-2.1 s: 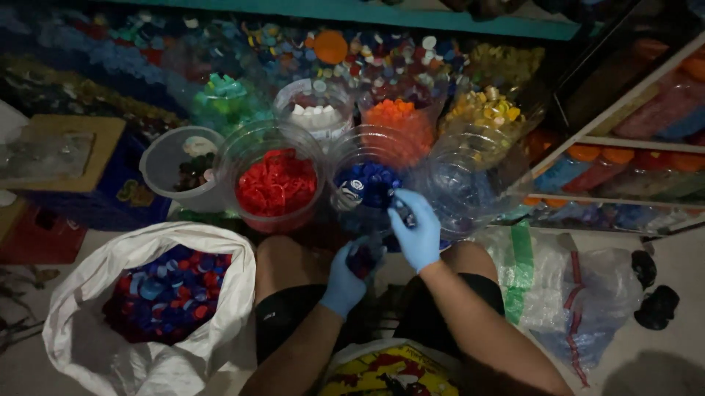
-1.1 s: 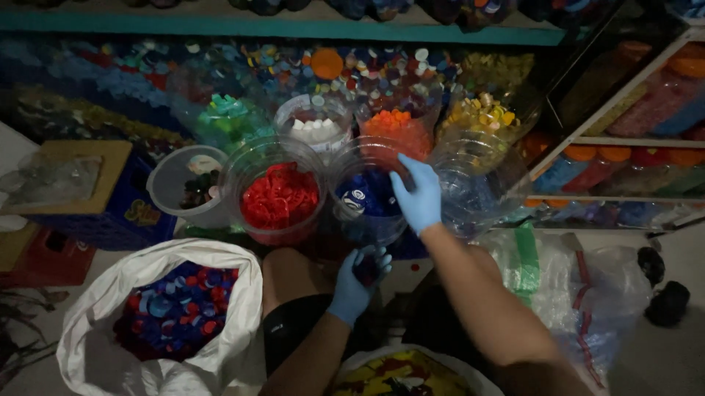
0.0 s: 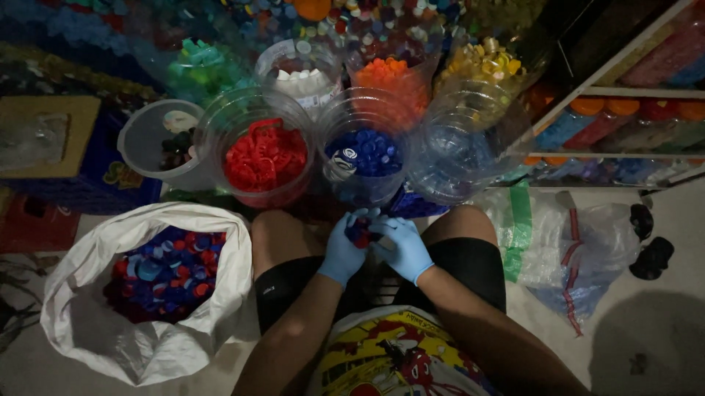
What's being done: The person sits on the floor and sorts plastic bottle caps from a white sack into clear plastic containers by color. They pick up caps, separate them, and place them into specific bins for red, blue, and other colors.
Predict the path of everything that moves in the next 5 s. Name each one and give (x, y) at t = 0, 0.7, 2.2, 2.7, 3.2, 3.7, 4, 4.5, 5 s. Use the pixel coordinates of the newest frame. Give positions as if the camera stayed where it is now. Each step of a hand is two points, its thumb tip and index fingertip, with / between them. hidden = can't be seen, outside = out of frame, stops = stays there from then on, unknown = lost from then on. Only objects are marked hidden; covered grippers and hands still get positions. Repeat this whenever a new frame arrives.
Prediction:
blue bottle cap: hidden hidden hidden hidden hidden (377, 220) (396, 211) (376, 124) hidden
right hand: (372, 244)/(370, 228) (374, 243)/(368, 224) (398, 138)/(400, 118) (379, 234)/(376, 218) (374, 238)/(368, 218) (379, 230)/(375, 210) (384, 210)/(384, 189) (367, 131)/(369, 109) (367, 120)/(374, 99)

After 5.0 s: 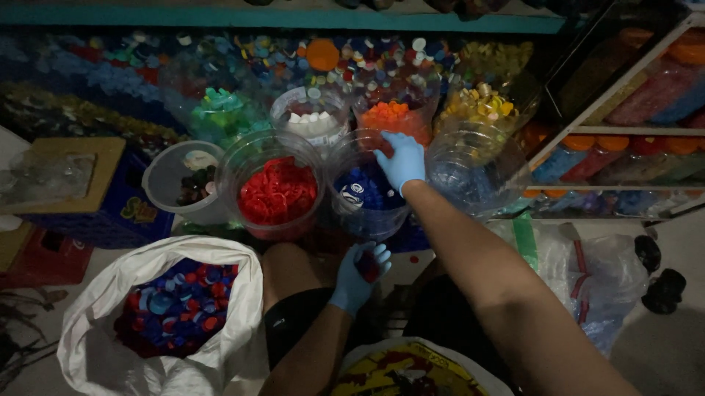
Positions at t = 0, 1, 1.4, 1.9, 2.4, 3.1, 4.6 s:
red bottle cap: hidden hidden hidden hidden (379, 251) (270, 175) hidden
left hand: (360, 243)/(373, 242) (361, 236)/(376, 234) (361, 238)/(374, 236) (360, 238)/(374, 236) (359, 239)/(369, 236) (381, 269)/(367, 246) (360, 237)/(375, 234)
right hand: (376, 153)/(382, 134) (371, 278)/(376, 255) (371, 276)/(376, 252) (373, 272)/(378, 257) (369, 261)/(376, 244) (253, 183)/(264, 163) (372, 269)/(377, 252)

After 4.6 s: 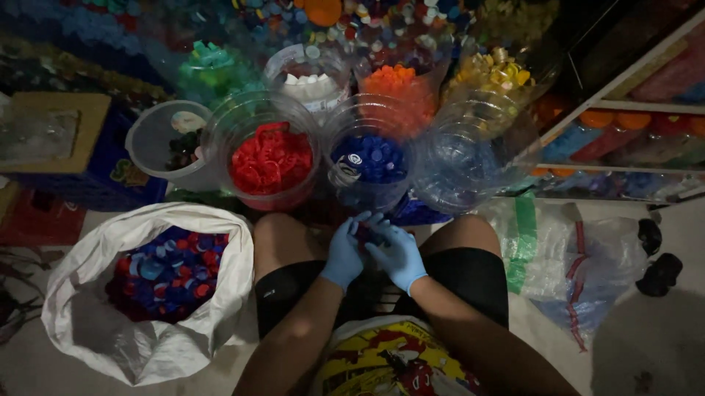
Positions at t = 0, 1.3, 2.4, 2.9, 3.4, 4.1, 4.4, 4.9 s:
red bottle cap: hidden hidden (317, 194) (270, 148) hidden hidden hidden hidden
left hand: (355, 215)/(371, 212) (353, 212)/(369, 209) (355, 228)/(353, 230) (369, 239)/(365, 235) (349, 219)/(363, 212) (358, 214)/(372, 212) (361, 210)/(375, 206) (353, 209)/(371, 207)
right hand: (366, 248)/(372, 231) (359, 253)/(365, 233) (314, 202)/(309, 184) (258, 153)/(263, 135) (287, 167)/(286, 153) (379, 239)/(380, 226) (372, 244)/(375, 222) (374, 244)/(372, 222)

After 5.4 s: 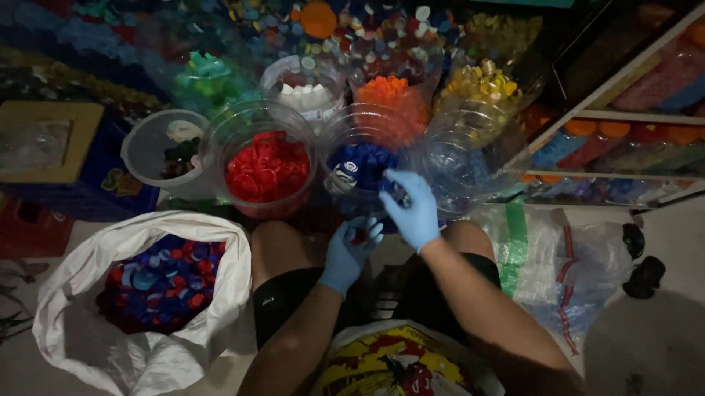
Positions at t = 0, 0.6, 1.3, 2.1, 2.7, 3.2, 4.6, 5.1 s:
blue bottle cap: (394, 190) (375, 140) hidden hidden hidden hidden hidden hidden
red bottle cap: hidden hidden (365, 238) (377, 244) (327, 213) (272, 165) hidden hidden
left hand: (351, 220)/(359, 221) (348, 221)/(359, 220) (353, 224)/(368, 220) (369, 233)/(378, 227) (347, 229)/(355, 226) (362, 244)/(360, 232) (359, 222)/(372, 219) (364, 221)/(372, 223)
right hand: (381, 195)/(386, 174) (367, 148)/(372, 131) (392, 249)/(392, 233) (377, 253)/(376, 236) (325, 223)/(322, 202) (262, 171)/(262, 152) (367, 254)/(371, 235) (367, 250)/(370, 231)

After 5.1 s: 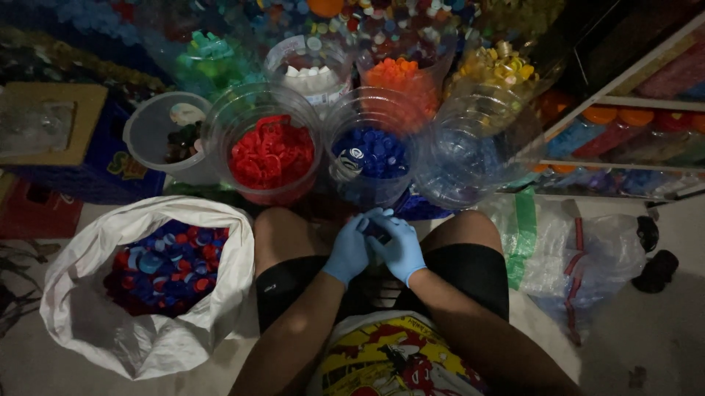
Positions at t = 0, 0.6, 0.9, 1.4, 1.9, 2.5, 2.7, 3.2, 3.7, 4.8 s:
red bottle cap: hidden hidden hidden (283, 167) (275, 151) hidden hidden hidden hidden hidden
left hand: (366, 210)/(374, 212) (358, 210)/(373, 206) (353, 214)/(363, 212) (347, 239)/(351, 225) (353, 205)/(361, 210) (356, 210)/(360, 215) (363, 212)/(369, 221) (360, 209)/(370, 221) (362, 213)/(369, 220) (354, 212)/(371, 217)
right hand: (369, 239)/(372, 221) (376, 235)/(371, 222) (373, 226)/(368, 217) (274, 167)/(266, 157) (270, 153)/(264, 139) (381, 235)/(378, 219) (366, 239)/(368, 224) (361, 239)/(360, 224) (362, 236)/(366, 218) (370, 189)/(374, 170)

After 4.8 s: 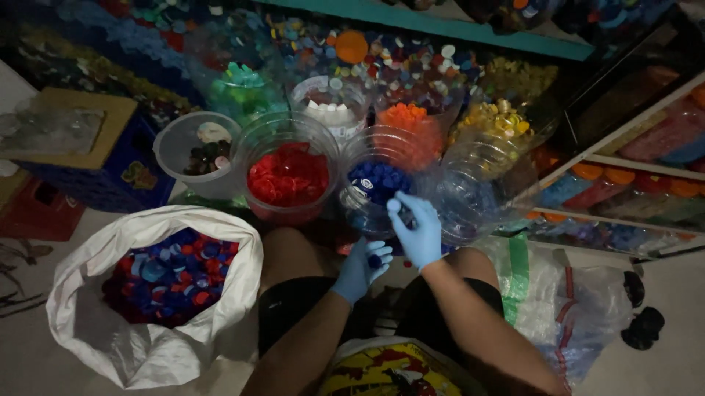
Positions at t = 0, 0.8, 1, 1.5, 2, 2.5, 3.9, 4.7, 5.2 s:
blue bottle cap: (404, 212) (392, 170) (391, 170) hidden hidden hidden hidden hidden hidden
dark blue bottle cap: (374, 261) (373, 263) (372, 263) (377, 260) (383, 259) (391, 241) hidden hidden hidden
left hand: (367, 236)/(381, 243) (363, 238)/(382, 244) (363, 238)/(382, 244) (365, 235)/(382, 241) (363, 230)/(384, 237) (361, 241)/(375, 240) (364, 233)/(380, 237) (205, 293)/(206, 290) (215, 282)/(189, 263)
right hand: (390, 213)/(396, 195) (381, 174)/(387, 156) (383, 175)/(390, 154) (387, 263)/(389, 242) (378, 267)/(380, 247) (388, 247)/(389, 228) (396, 168)/(398, 155) (394, 262)/(385, 258) (399, 263)/(394, 258)

